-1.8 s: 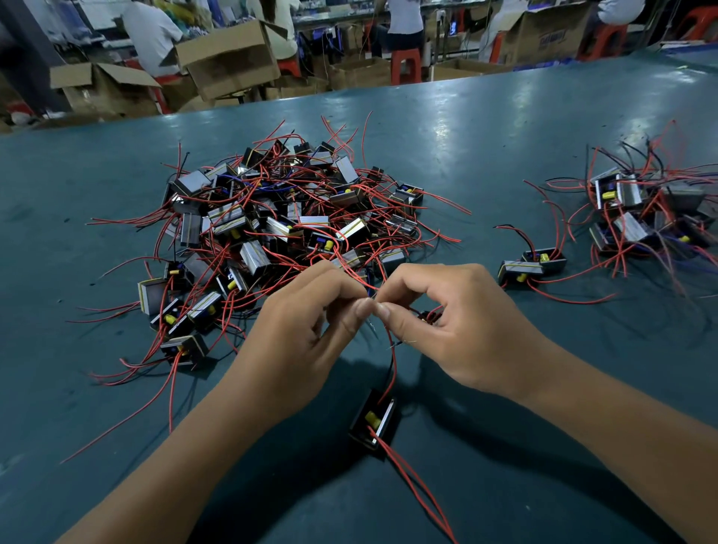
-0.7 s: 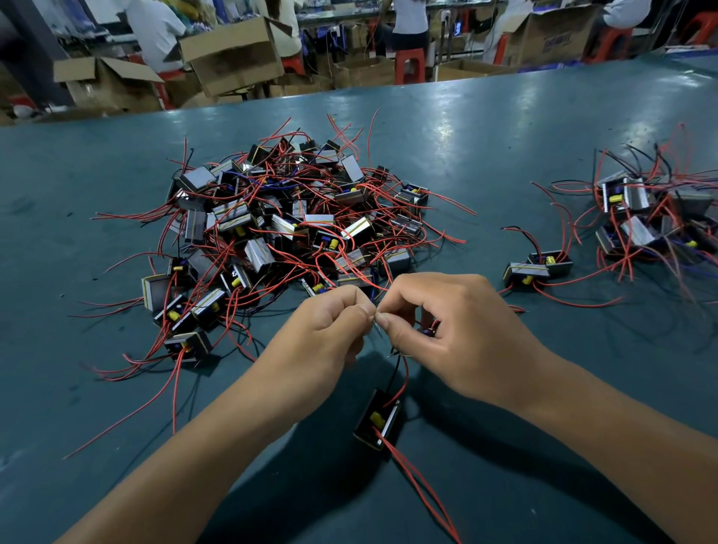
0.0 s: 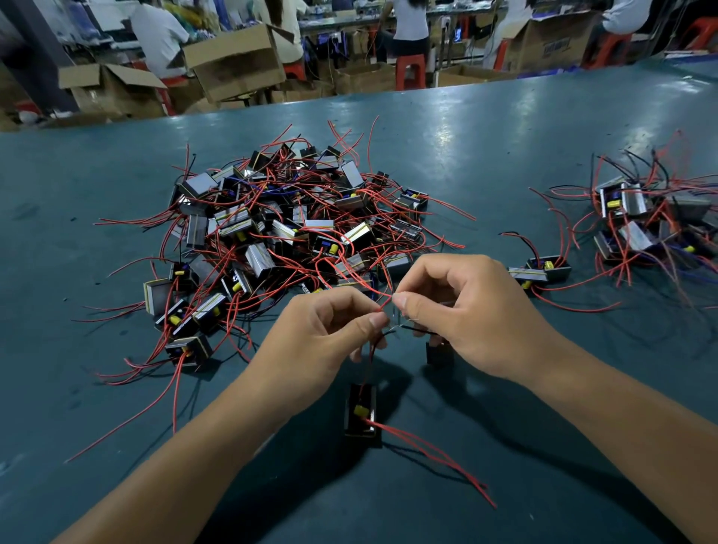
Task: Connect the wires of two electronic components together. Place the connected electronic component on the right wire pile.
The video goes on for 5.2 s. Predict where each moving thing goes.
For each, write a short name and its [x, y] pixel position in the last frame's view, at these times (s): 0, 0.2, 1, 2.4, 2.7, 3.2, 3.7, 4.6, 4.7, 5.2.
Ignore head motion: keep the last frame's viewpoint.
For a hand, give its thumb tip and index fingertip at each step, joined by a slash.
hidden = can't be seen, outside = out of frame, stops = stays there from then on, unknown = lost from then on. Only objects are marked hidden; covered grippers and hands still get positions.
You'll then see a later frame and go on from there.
black and silver module with red wires: [361, 412] [356, 399] [351, 386] [320, 380] [384, 372] [392, 371] [515, 239] hidden hidden hidden
black and silver module with red wires: [439, 352] [442, 349] [442, 351] [445, 322] [411, 343] [400, 351] [528, 225] hidden hidden hidden
left hand: [384, 316]/[384, 330] [374, 311]/[378, 316] [391, 318]/[386, 321] [350, 352]/[318, 349] [380, 350]/[356, 352] [344, 352]/[352, 350] [345, 346]/[363, 353] [369, 336]/[369, 347] [374, 341]/[367, 350] [315, 278]/[313, 279]
right hand: [394, 293]/[403, 305] [396, 292]/[404, 301] [397, 308]/[402, 310] [426, 335]/[462, 319] [392, 352]/[434, 338] [370, 379]/[403, 342] [512, 252]/[537, 219] [589, 200]/[629, 191] [549, 198]/[575, 186] [389, 282]/[381, 271]

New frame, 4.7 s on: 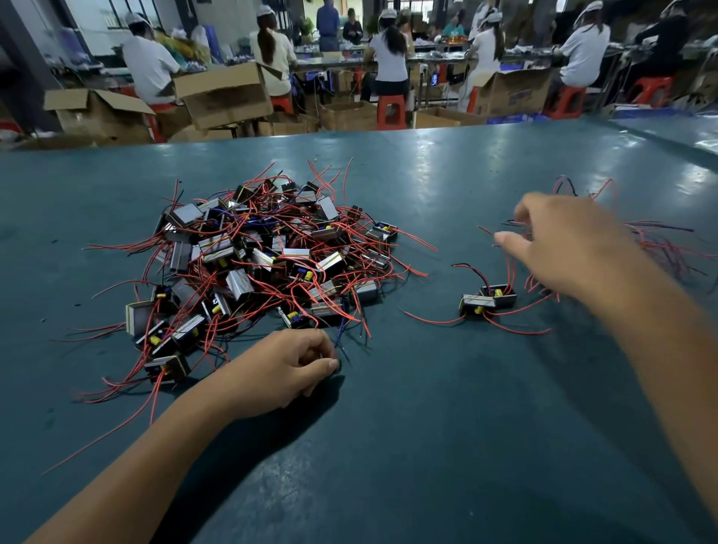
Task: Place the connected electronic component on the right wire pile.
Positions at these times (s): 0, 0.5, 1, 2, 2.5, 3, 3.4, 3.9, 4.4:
black and silver module with red wires: [322, 292] [322, 292] [322, 292] [321, 293] [332, 229] [338, 311] [344, 382] [340, 388] [306, 395]
left hand: [341, 359]/[335, 368] [289, 302]/[287, 302] [310, 325]/[295, 291] [248, 262]/[252, 258] [273, 279]/[276, 272] [339, 337]/[335, 289] [342, 394]/[338, 371] [337, 405]/[333, 377] [212, 317]/[216, 310]
right hand: [490, 236]/[512, 226] [356, 306]/[350, 296] [364, 303]/[357, 293] [323, 289]/[326, 275] [346, 217]/[352, 222] [343, 330]/[342, 287] [376, 356]/[380, 352] [393, 335]/[410, 336] [386, 289]/[389, 291]

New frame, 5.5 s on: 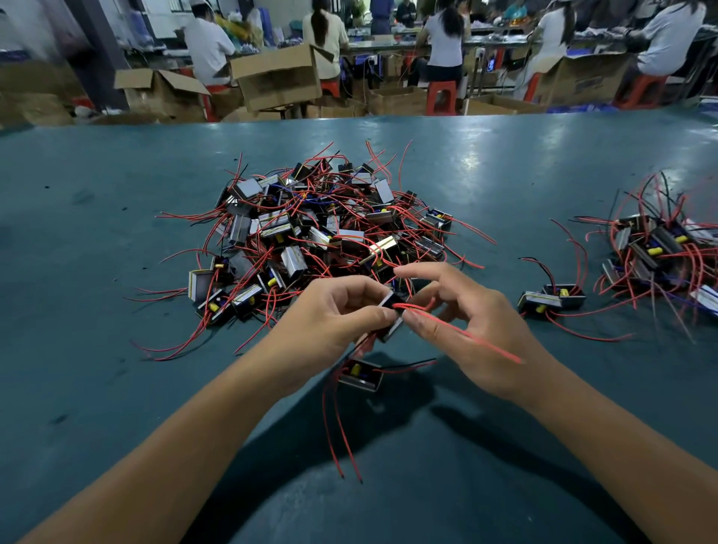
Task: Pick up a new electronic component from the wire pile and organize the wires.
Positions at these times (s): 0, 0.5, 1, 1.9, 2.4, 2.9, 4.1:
black and silver module with red wires: [390, 314] [426, 307] [462, 335] [474, 344] [440, 369] [445, 348] hidden
left hand: [393, 314]/[397, 313] [386, 297]/[406, 302] [383, 328]/[387, 334] [392, 364]/[380, 371] [385, 384]/[387, 385] [382, 357]/[376, 357] [399, 379]/[392, 360]
right hand: [403, 314]/[394, 279] [445, 309]/[441, 291] [469, 339]/[471, 324] [466, 275]/[453, 279] [401, 372]/[392, 353] [405, 351]/[395, 321] [434, 332]/[429, 328]

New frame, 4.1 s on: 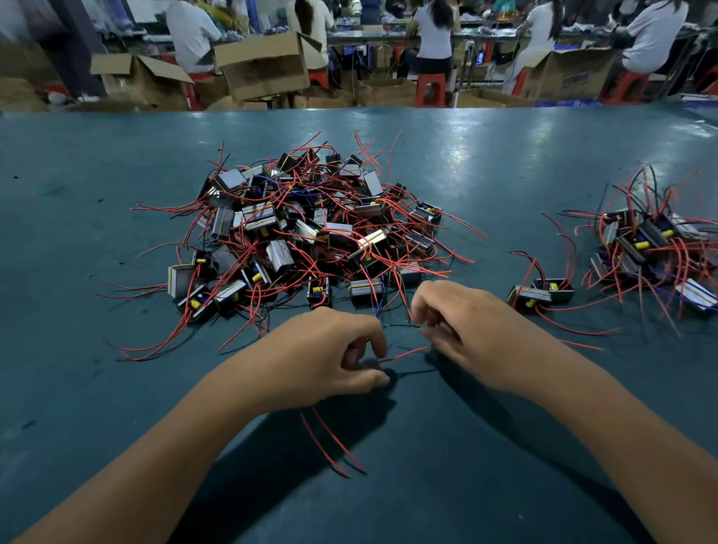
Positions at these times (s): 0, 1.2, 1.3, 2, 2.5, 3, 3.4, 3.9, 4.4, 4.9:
black and silver module with red wires: hidden [443, 334] [445, 329] [443, 322] hidden hidden hidden hidden hidden [406, 345]
left hand: [388, 377]/[381, 358] [372, 336]/[370, 340] [367, 331]/[369, 336] [372, 316]/[372, 330] [379, 317]/[377, 331] [384, 305]/[383, 315] [390, 309]/[383, 320] [386, 310]/[378, 329] [386, 307]/[379, 328] [374, 324]/[377, 310]
right hand: [424, 328]/[419, 324] [404, 333]/[407, 337] [407, 328]/[409, 333] [405, 317]/[400, 319] [396, 307]/[392, 312] [387, 313]/[393, 326] [387, 318]/[389, 327] [390, 324]/[386, 329] [389, 321]/[388, 333] [393, 325]/[395, 335]

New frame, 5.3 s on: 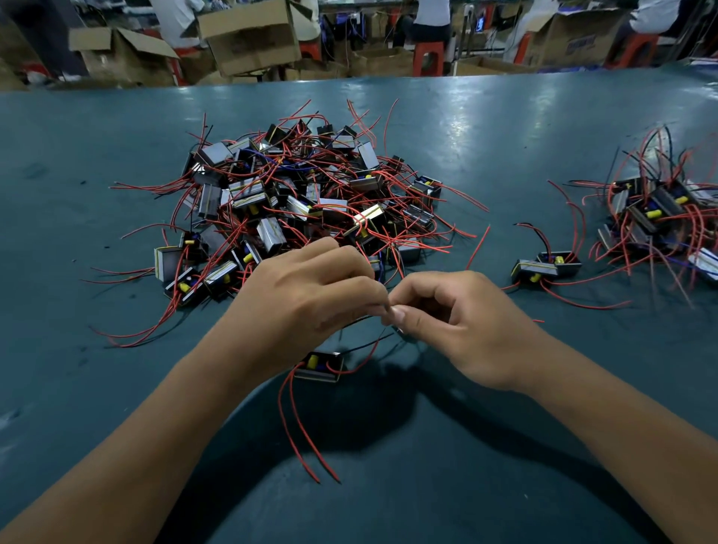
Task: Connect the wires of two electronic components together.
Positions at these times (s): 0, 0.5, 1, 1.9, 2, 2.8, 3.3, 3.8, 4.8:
black and silver module with red wires: [319, 367] [332, 374] [333, 375] [328, 369] [328, 369] [330, 372] [336, 372] [328, 371] [339, 361]
black and silver module with red wires: [404, 329] [402, 325] [401, 321] [398, 327] [396, 329] [395, 333] hidden hidden [409, 314]
left hand: [383, 293]/[378, 291] [386, 292]/[381, 304] [388, 287]/[385, 310] [379, 301]/[391, 288] [382, 303]/[391, 290] [387, 295]/[377, 298] [385, 296]/[378, 322] [379, 295]/[378, 318] [395, 305]/[386, 307]
right hand: [389, 313]/[386, 323] [391, 306]/[391, 315] [388, 301]/[393, 313] [395, 303]/[398, 315] [397, 303]/[398, 316] [392, 311]/[391, 323] [390, 309]/[394, 316] [392, 304]/[398, 314] [405, 280]/[413, 287]

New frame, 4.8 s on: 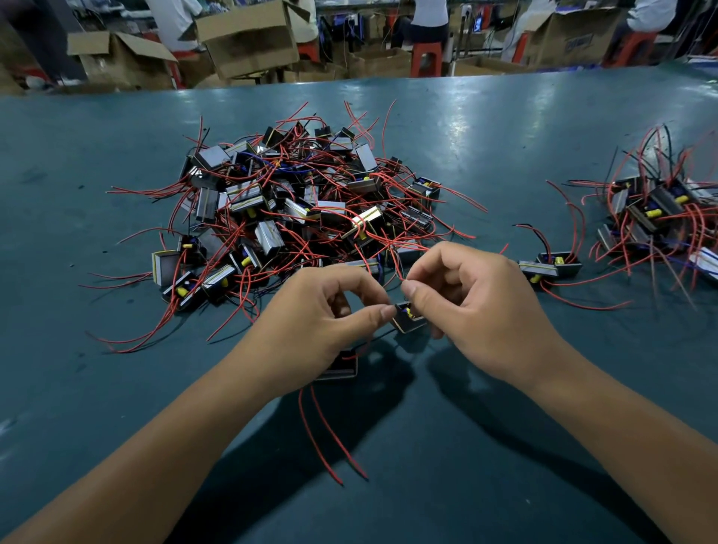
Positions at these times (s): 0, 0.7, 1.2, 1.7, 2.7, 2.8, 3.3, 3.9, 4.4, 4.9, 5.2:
black and silver module with red wires: [338, 366] [317, 368] [326, 371] [322, 368] [335, 367] [336, 368] [338, 368] [341, 370] [342, 368] [331, 373] [331, 375]
black and silver module with red wires: [408, 317] [416, 325] [419, 350] [438, 342] [424, 348] [423, 347] [423, 345] [423, 344] [421, 341] [414, 343] [412, 343]
left hand: [394, 309]/[384, 311] [358, 302]/[362, 305] [367, 316]/[375, 304] [365, 292]/[365, 306] [376, 293]/[376, 308] [377, 294]/[377, 308] [383, 299]/[383, 308] [385, 301]/[383, 312] [380, 282]/[384, 286] [382, 285]/[374, 302] [386, 287]/[379, 303]
right hand: [404, 283]/[412, 291] [403, 300]/[397, 299] [396, 376]/[392, 361] [404, 297]/[407, 305] [390, 283]/[386, 290] [388, 282]/[386, 289] [388, 282]/[388, 292] [387, 282]/[390, 292] [387, 287]/[392, 294] [380, 302]/[380, 308] [381, 302]/[384, 308]

